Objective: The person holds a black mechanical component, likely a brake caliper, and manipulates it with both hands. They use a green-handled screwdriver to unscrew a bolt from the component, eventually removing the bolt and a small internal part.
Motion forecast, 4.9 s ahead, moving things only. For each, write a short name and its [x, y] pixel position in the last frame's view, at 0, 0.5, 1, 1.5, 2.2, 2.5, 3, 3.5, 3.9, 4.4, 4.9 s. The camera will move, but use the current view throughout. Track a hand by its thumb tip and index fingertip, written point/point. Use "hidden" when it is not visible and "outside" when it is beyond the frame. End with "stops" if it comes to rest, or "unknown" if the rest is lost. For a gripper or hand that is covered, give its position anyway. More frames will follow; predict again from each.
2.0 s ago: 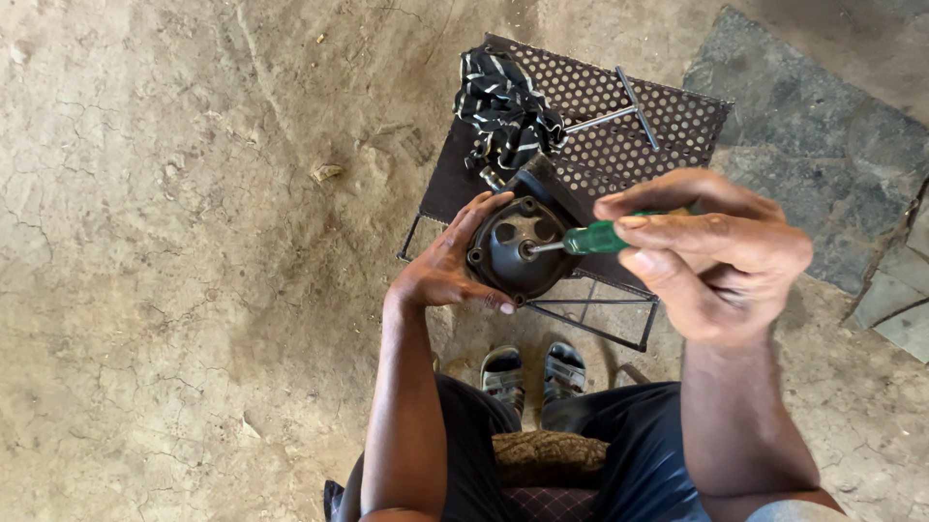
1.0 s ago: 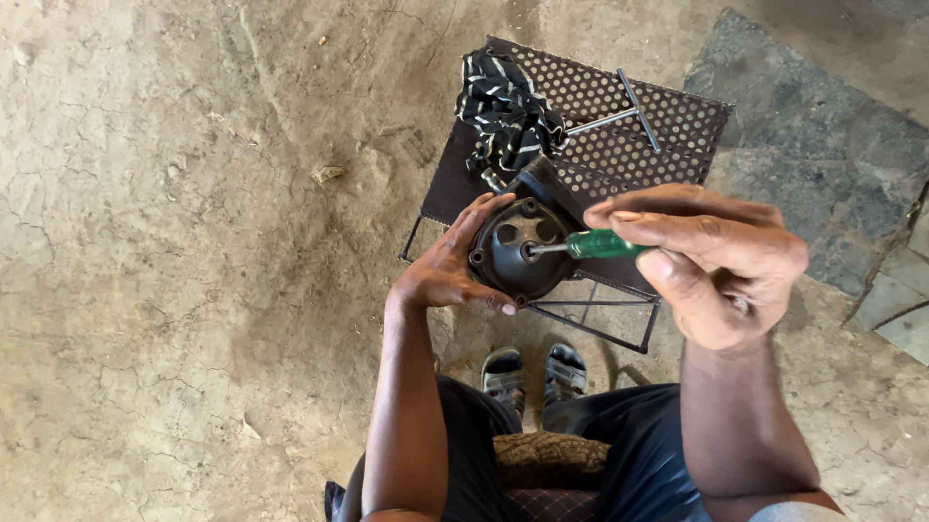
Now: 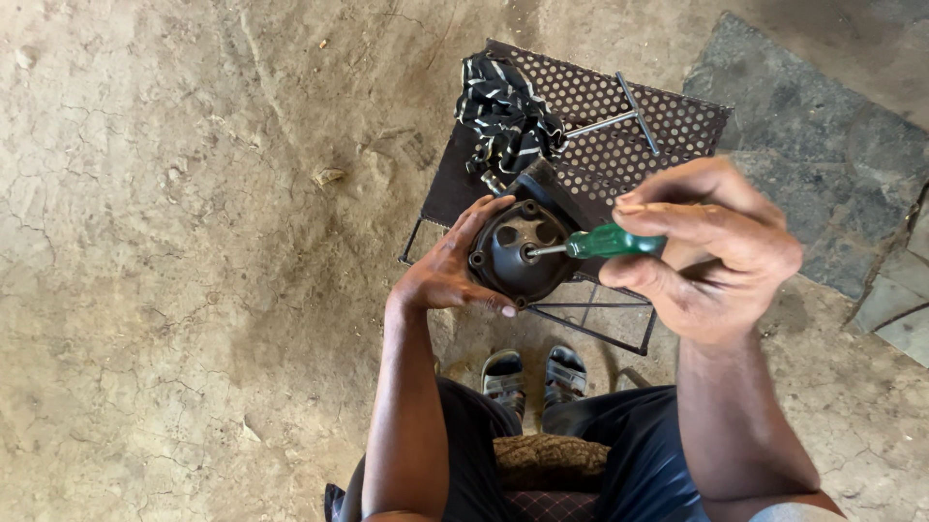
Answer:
green-handled screwdriver: [597, 242] [598, 242] [591, 236] [594, 234] [595, 240] [594, 240] [596, 240] [597, 234] [605, 230] stops
left hand: [508, 323]/[511, 199] [508, 324]/[511, 199] [509, 321]/[511, 197] [509, 323]/[510, 197] [509, 322]/[510, 197] [510, 323]/[511, 197] [509, 323]/[511, 198] [530, 325]/[506, 193] [564, 304]/[491, 218] [568, 293]/[496, 221] [565, 291]/[494, 222]
right hand: [620, 264]/[642, 220] [622, 256]/[635, 221] [622, 249]/[641, 219] [624, 243]/[647, 208] [619, 258]/[647, 212] [637, 252]/[647, 214] [618, 264]/[642, 214] [625, 247]/[648, 204] [624, 236]/[644, 194] [640, 249]/[659, 204] [634, 238]/[658, 194]

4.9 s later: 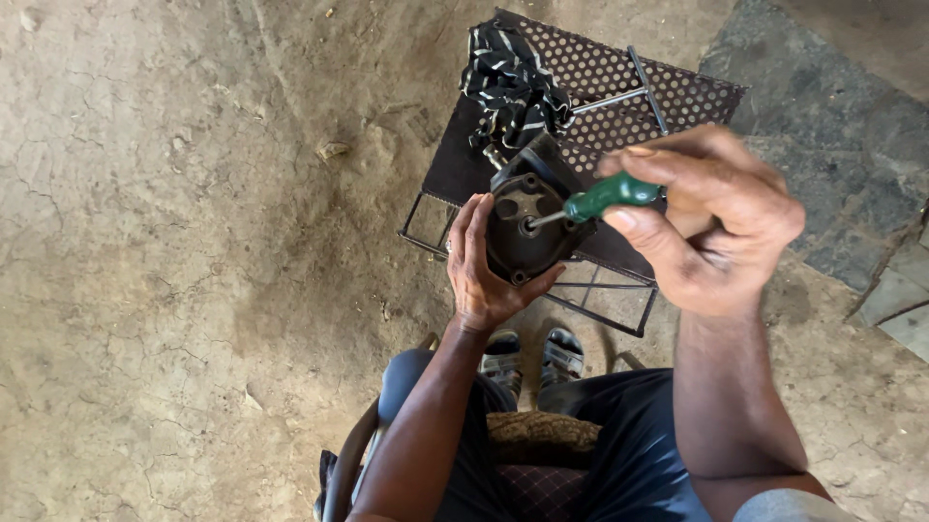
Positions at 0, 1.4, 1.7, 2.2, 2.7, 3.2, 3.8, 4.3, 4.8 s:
right hand: [617, 207]/[641, 162] [628, 213]/[625, 172] [613, 233]/[637, 186] [619, 234]/[637, 196] [635, 216]/[646, 181] [639, 217]/[642, 191] [630, 213]/[642, 179] [638, 216]/[645, 189] [628, 219]/[638, 193]

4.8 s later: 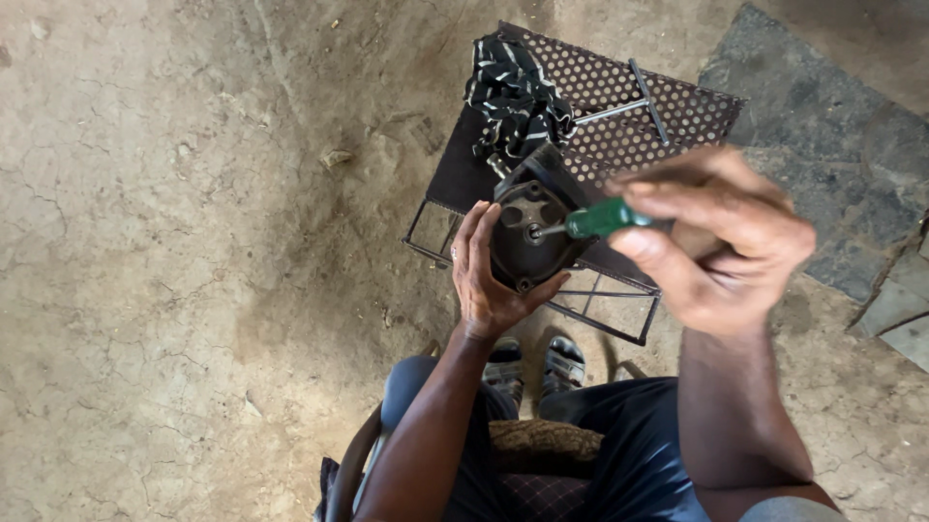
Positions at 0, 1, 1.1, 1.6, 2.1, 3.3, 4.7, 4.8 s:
green-handled screwdriver: [595, 220] [598, 218] [597, 216] [598, 215] [797, 194] [669, 185] [696, 167] [695, 171]
round black metal cover: [533, 235] [532, 234] [533, 235] [534, 235] [535, 234] [635, 151] [620, 143] [628, 138]
left hand: [563, 276]/[496, 207] [563, 275]/[496, 207] [563, 275]/[496, 207] [563, 276]/[496, 207] [558, 274]/[491, 209] [625, 164]/[592, 119] [608, 158]/[586, 89] [603, 146]/[588, 83]
right hand: [631, 228]/[642, 202] [623, 235]/[644, 196] [632, 233]/[648, 196] [612, 233]/[638, 187] [859, 191]/[865, 164] [653, 178]/[679, 164] [709, 164]/[724, 166] [693, 173]/[713, 168]

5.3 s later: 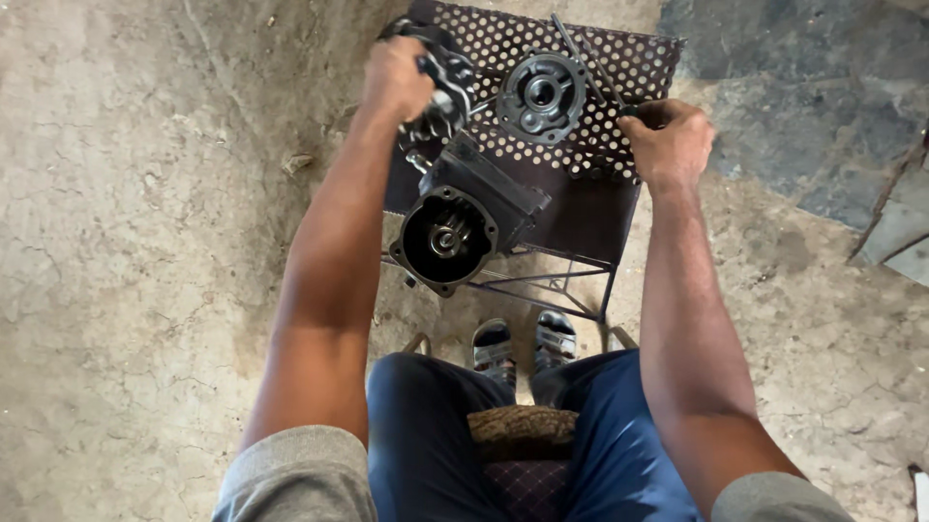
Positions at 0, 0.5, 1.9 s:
black cloth with white stripes: [433, 80] [264, 61] [508, 159]
left hand: [428, 73]/[423, 43] [234, 49]/[207, 35] [381, 208]/[402, 189]
right hand: [628, 122]/[644, 109] [622, 110]/[638, 94] [571, 89]/[588, 92]

